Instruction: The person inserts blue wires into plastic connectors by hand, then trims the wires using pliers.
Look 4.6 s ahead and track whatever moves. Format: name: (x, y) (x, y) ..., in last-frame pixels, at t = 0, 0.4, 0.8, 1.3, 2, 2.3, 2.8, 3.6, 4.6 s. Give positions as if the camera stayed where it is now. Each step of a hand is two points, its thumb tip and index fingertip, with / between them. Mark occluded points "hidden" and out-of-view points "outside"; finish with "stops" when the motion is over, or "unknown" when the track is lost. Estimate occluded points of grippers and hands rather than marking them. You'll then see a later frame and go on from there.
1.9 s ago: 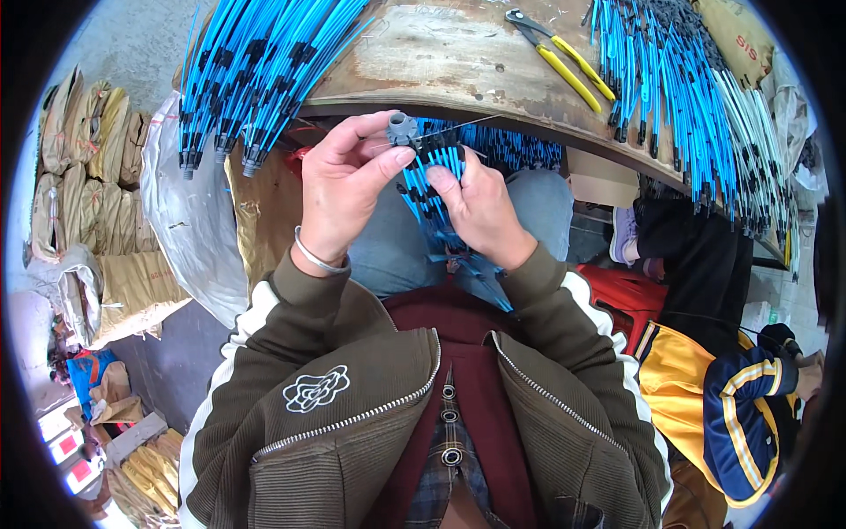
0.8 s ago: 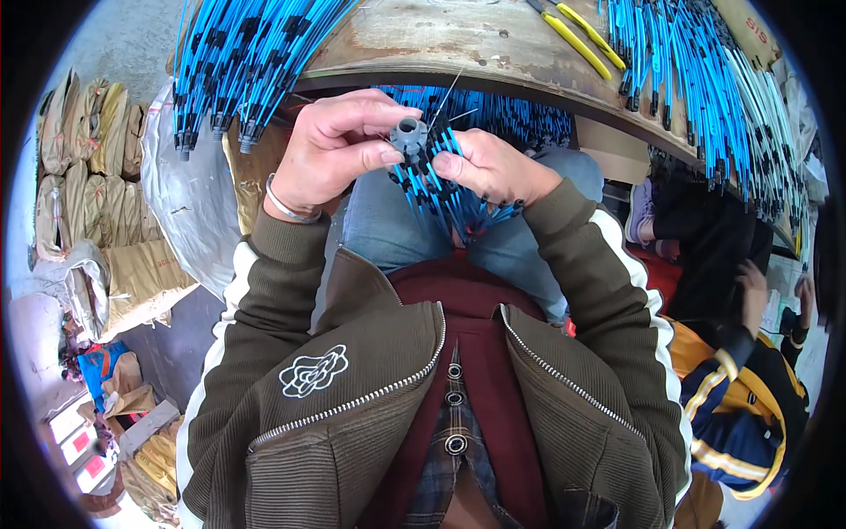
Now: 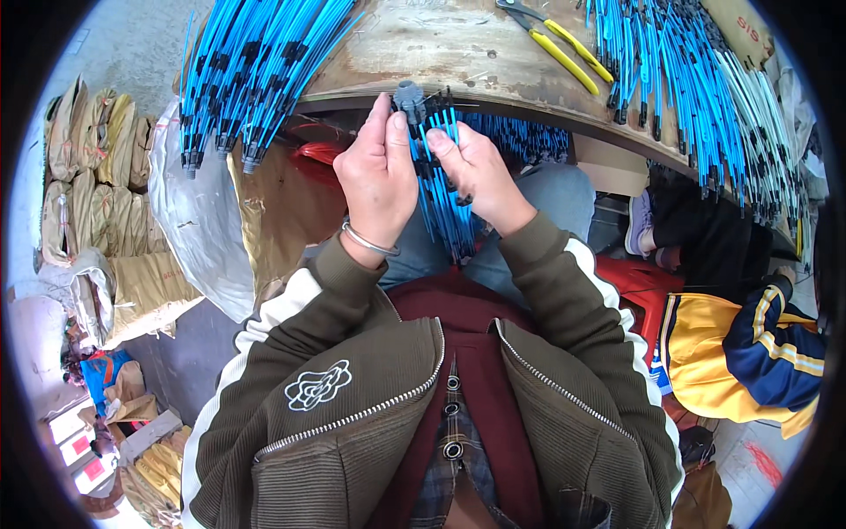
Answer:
bundle of blue ribs with black joints: (439, 179) (430, 180) (404, 177) (394, 175) (401, 176) (394, 176) (394, 180) (395, 179) (397, 188)
left hand: (407, 120)/(382, 94) (405, 114)/(387, 94) (376, 129)/(359, 100) (367, 135)/(349, 106) (379, 145)/(357, 112) (382, 142)/(355, 110) (373, 146)/(353, 116) (377, 152)/(359, 111) (373, 139)/(382, 112)
right hand: (431, 133)/(431, 153) (407, 142)/(425, 146) (402, 157)/(420, 142) (395, 155)/(405, 147) (399, 171)/(414, 156) (391, 170)/(416, 159) (390, 168)/(413, 165) (386, 161)/(415, 162) (393, 165)/(410, 152)

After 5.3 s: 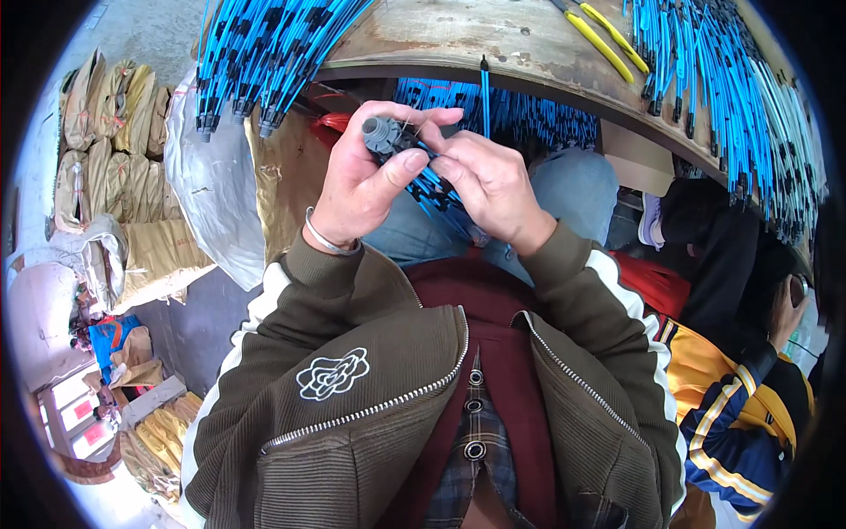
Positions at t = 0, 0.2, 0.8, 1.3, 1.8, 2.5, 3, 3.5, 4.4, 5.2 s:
bundle of blue ribs with black joints: (423, 179) (412, 180) (421, 193) (414, 180) (410, 171) (452, 207) (443, 184) (443, 198) (445, 181) (425, 183)
yellow-handled pliers: (591, 26) (591, 26) (591, 26) (591, 26) (590, 1) (554, 143) (547, 244) (531, 265) (544, 208) (534, 193)
left hand: (421, 154)/(418, 114) (409, 154)/(410, 118) (426, 153)/(426, 142) (411, 139)/(410, 136) (425, 129)/(435, 104) (495, 189)/(479, 139) (484, 223)/(490, 152) (462, 255)/(479, 204) (483, 215)/(484, 175) (460, 205)/(468, 154)
right hand: (443, 160)/(443, 152) (423, 161)/(415, 148) (439, 172)/(435, 150) (472, 145)/(469, 134) (584, 9)/outside (586, 143)/(532, 128) (572, 260)/(537, 198) (570, 323)/(528, 276) (579, 259)/(545, 186) (530, 254)/(520, 216)

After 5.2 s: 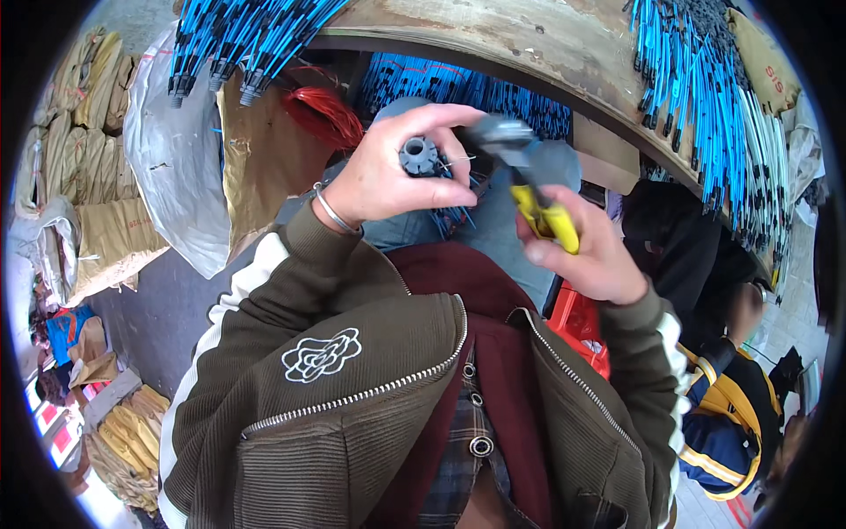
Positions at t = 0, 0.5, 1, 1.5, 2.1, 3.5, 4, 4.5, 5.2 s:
bundle of blue ribs with black joints: (428, 169) (443, 176) (436, 160) (452, 178) (452, 182) (431, 174) (390, 135) (517, 227) (577, 226)
yellow-handled pliers: (529, 188) (542, 190) (523, 175) (527, 236) (537, 222) (519, 225) (594, 55) (595, 65) (595, 65)
left hand: (464, 196)/(476, 144) (470, 197)/(480, 145) (477, 190)/(473, 134) (477, 233)/(487, 180) (477, 237)/(487, 181) (464, 214)/(469, 177) (363, 51)/(374, 39) (308, 64)/(341, 85) (438, 160)/(428, 156)
right hand: (525, 247)/(516, 210) (569, 196)/(555, 174) (556, 205)/(537, 163) (530, 293)/(510, 236) (578, 252)/(580, 186) (551, 272)/(541, 240) (609, 66)/(617, 78) (538, 266)/(611, 174) (526, 233)/(577, 166)

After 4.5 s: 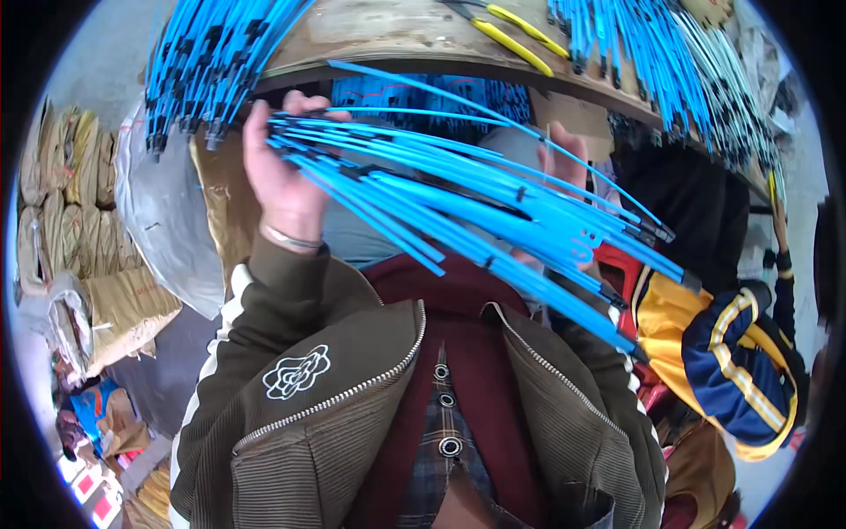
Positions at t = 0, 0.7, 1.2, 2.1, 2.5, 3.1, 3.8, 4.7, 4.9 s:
bundle of blue ribs with black joints: (463, 198) (519, 180) (400, 175) (427, 171) (415, 159) (423, 162) (455, 151) (401, 198) (401, 200)
left hand: (251, 105)/(279, 115) (395, 166)/(390, 166) (400, 200)/(400, 161) (423, 192)/(431, 166) (403, 160)/(409, 151) (416, 191)/(424, 140) outside (390, 166)/(402, 138) (381, 175)/(401, 142)
right hand: (498, 233)/(552, 127) (470, 201)/(501, 123) (417, 222)/(418, 112) (433, 206)/(426, 160) (416, 188)/(423, 173) (428, 192)/(438, 173) (457, 172)/(465, 156) (419, 217)/(408, 188) (413, 214)/(406, 184)

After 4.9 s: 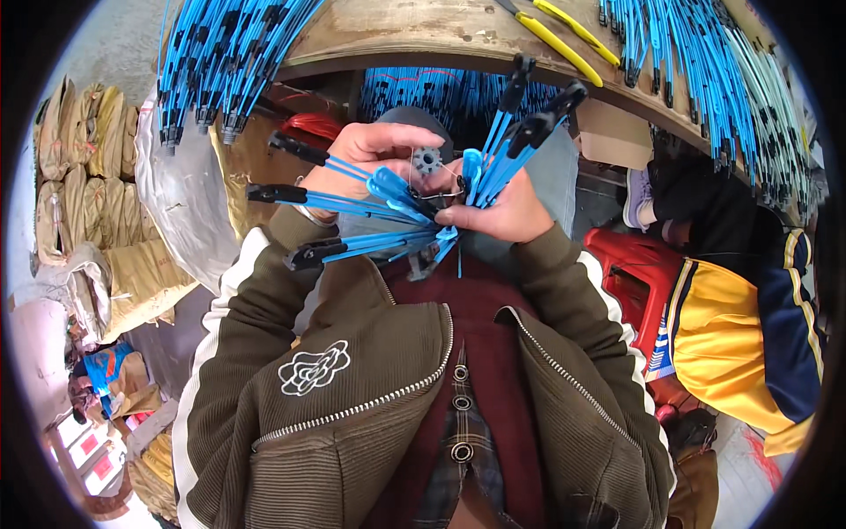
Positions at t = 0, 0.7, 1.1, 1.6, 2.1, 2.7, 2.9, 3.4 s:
bundle of blue ribs with black joints: (430, 205) (422, 201) (421, 202) (422, 185) (428, 176) (466, 223) (468, 228) (471, 219)
grey notched plastic connector: (426, 161) (416, 169) (418, 173) (422, 157) (429, 155) (463, 201) (469, 202) (472, 190)
left hand: (409, 178)/(434, 142) (400, 179)/(425, 151) (402, 184)/(424, 154) (335, 153)/(420, 135) (429, 185)/(429, 139) (458, 220)/(467, 190) (460, 224)/(470, 188) (461, 211)/(468, 175)
right hand: (442, 221)/(436, 187) (429, 214)/(434, 180) (425, 216)/(438, 183) (423, 199)/(439, 170) (429, 192)/(446, 158) (502, 224)/(486, 199) (495, 247)/(491, 226) (478, 219)/(484, 198)

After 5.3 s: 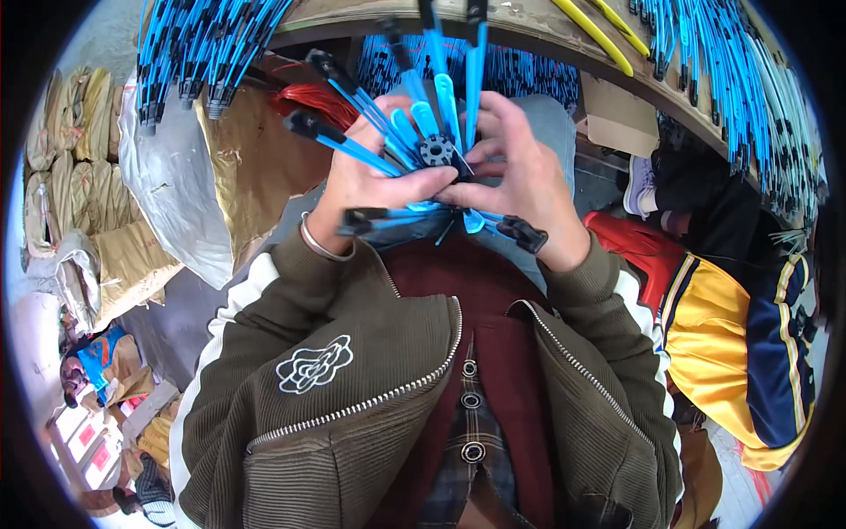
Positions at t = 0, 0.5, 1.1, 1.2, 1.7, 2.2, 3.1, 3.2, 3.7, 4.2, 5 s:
bundle of blue ribs with black joints: (430, 145) (440, 151) (454, 137) (446, 131) (464, 137) (461, 142) (482, 135) (477, 136) (488, 203) (467, 178) (489, 196)
yellow-handled pliers: (599, 26) (599, 26) (599, 26) (599, 26) outside (632, 222) (567, 183) (552, 186) (536, 270) (528, 259) (544, 232)
grey notched plastic connector: (436, 152) (440, 160) (451, 139) (441, 140) (454, 158) (454, 160) (477, 151) (471, 152) (476, 206) (459, 186) (480, 192)
left hand: (452, 180)/(441, 134) (456, 184)/(441, 150) (473, 169)/(466, 135) (467, 166)/(463, 130) (470, 182)/(475, 148) (479, 194)/(480, 153) (499, 183)/(499, 141) (497, 178)/(494, 139) (483, 246)/(504, 205) (470, 230)/(495, 191) (497, 226)/(501, 188)
right hand: (450, 182)/(480, 120) (462, 187)/(463, 155) (493, 174)/(485, 157) (546, 120)/(540, 97) (617, 10)/outside (632, 233)/(606, 164) (556, 189)/(538, 161) (548, 192)/(539, 160) (556, 307)/(522, 265) (551, 316)/(515, 273) (574, 270)/(557, 200)

